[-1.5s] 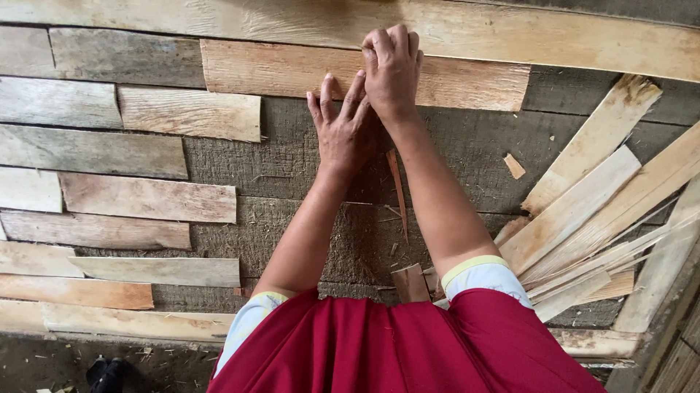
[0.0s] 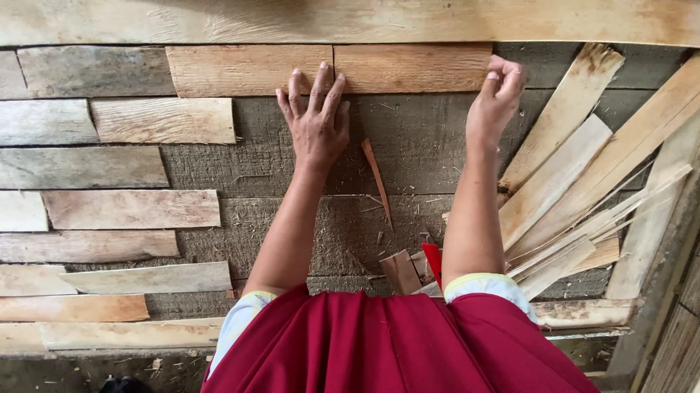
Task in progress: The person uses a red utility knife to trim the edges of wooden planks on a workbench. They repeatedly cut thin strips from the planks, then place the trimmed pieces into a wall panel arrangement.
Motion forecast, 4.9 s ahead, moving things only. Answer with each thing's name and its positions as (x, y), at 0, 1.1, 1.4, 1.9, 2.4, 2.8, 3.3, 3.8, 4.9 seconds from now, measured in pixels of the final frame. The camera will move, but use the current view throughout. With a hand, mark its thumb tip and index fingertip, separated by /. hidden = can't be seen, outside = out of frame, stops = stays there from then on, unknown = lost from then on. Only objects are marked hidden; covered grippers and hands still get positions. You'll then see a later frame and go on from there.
thin reddish wood sliver: (377, 180) (377, 180) (377, 180) (377, 180) (377, 180) (377, 180) (377, 180) (387, 164) (466, 291)
left hand: (348, 105)/(342, 75) (339, 109)/(345, 80) (339, 109)/(345, 79) (339, 110)/(345, 79) (336, 110)/(343, 81) (333, 101)/(339, 82) (369, 201)/(379, 174) (387, 243)/(391, 218) (435, 287)/(423, 265)
right hand: (500, 73)/(494, 69) (465, 47)/(463, 45) (467, 45)/(470, 25) (494, 62)/(486, 57) (490, 67)/(485, 63) (489, 103)/(482, 95) (480, 157)/(474, 153) (384, 195)/(392, 183) (486, 300)/(505, 297)

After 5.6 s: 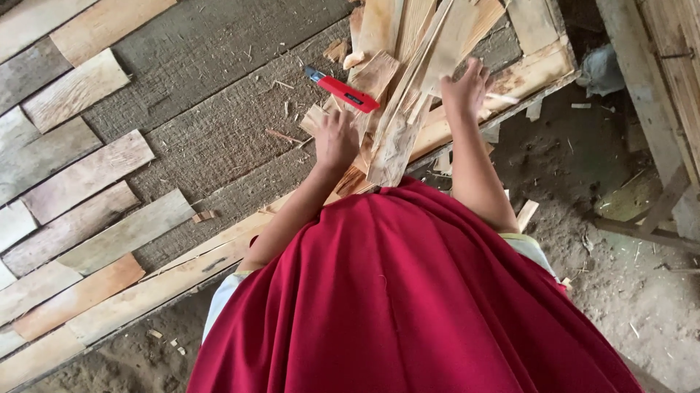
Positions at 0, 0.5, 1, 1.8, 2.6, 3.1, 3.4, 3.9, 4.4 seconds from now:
red utility knife: (343, 91) (343, 91) (343, 91) (343, 91) (340, 72) (306, 92) (305, 123) (286, 99) (211, 54)
long pale wooden plank: (451, 46) (479, 38) (422, 77) (339, 72) (271, 85) (254, 112) (250, 113) (249, 111) (240, 106)
thin reddish wood sliver: (495, 98) hidden hidden (475, 101) (475, 101) (475, 101) (475, 101) hidden hidden
left hand: (349, 130)/(349, 118) (377, 143)/(373, 150) (386, 138)/(402, 118) (341, 122)/(339, 111) (273, 139)/(263, 144) (209, 105)/(192, 57) (265, 122)/(229, 102) (276, 125)/(238, 99) (274, 123)/(239, 101)
right hand: (447, 81)/(467, 62) (447, 100)/(450, 84) (437, 70)/(437, 64) (370, 78)/(371, 73) (351, 80)/(351, 76) (309, 113)/(306, 110) (297, 139)/(304, 136) (274, 106)/(279, 98) (214, 70)/(212, 40)

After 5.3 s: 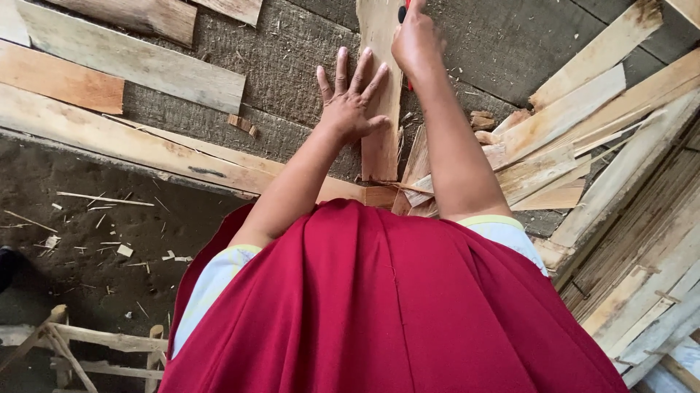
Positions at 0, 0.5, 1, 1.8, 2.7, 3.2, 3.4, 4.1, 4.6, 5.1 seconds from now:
red utility knife: (406, 15) (410, 17) outside outside (405, 28) (402, 53) (400, 66) (402, 53) (400, 88) (400, 88)
left hand: (389, 122)/(386, 67) (390, 120)/(386, 64) (388, 120)/(385, 65) (387, 122)/(384, 67) (388, 120)/(385, 64) (388, 121)/(385, 62) (391, 122)/(385, 64) (389, 135)/(383, 63) (384, 135)/(383, 64) (385, 142)/(385, 84)
right hand: (406, 37)/outside (404, 36)/(424, 9) (408, 26)/(417, 3) (408, 20)/outside (411, 56)/(413, 30) (402, 83)/(409, 58) (400, 103)/(414, 63) (406, 75)/(413, 55) (398, 125)/(413, 83) (404, 119)/(407, 94)

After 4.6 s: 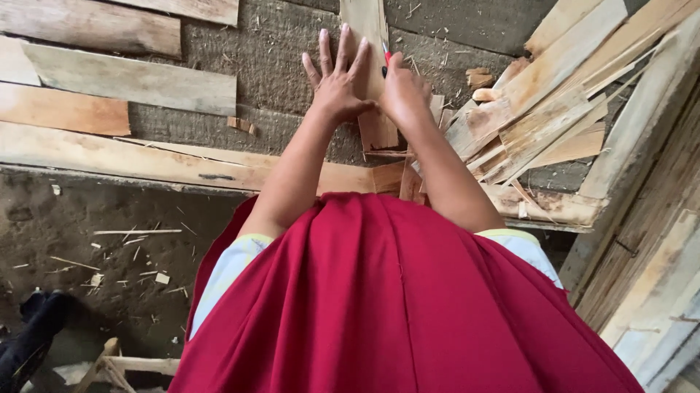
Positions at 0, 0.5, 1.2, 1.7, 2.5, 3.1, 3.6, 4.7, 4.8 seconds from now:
red utility knife: (387, 60) (388, 60) (391, 88) (396, 118) (427, 147) (406, 159) (421, 128) (421, 103) (426, 108)
long thin pale wood strip: hidden hidden hidden hidden (437, 72) (418, 58) (473, 85) (501, 91) (515, 94)
left hand: (380, 111)/(365, 39) (382, 117)/(371, 58) (375, 134)/(377, 74) (380, 134)/(377, 73) (340, 107)/(365, 68) (401, 112)/(401, 104) (388, 89)/(341, 56) (385, 113)/(381, 69) (379, 117)/(380, 73)
right hand: (392, 97)/(400, 52) (397, 90)/(395, 65) (394, 119)/(402, 90) (407, 148)/(400, 129) (421, 161)/(436, 139) (394, 170)/(401, 138) (414, 134)/(424, 126) (406, 111)/(413, 97) (414, 119)/(425, 103)

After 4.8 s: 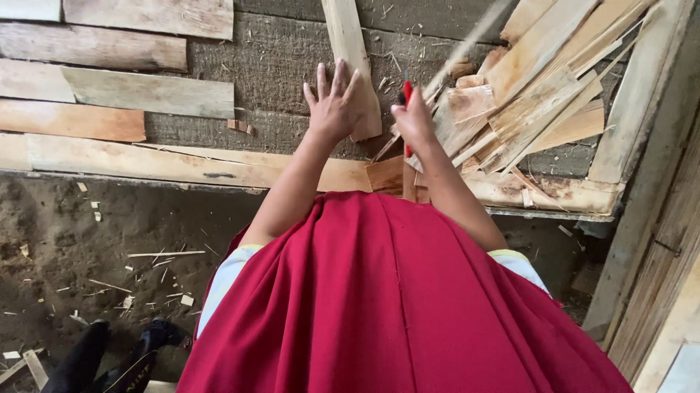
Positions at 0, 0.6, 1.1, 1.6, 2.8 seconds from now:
red utility knife: (407, 98) (374, 69) (371, 77) (373, 94) (380, 139)
long thin pale wood strip: (462, 52) (434, 52) stops
right hand: (396, 109)/(406, 94) (363, 75)/(379, 66) (359, 86)/(379, 67) (363, 107)/(378, 94) (373, 152)/(386, 146)

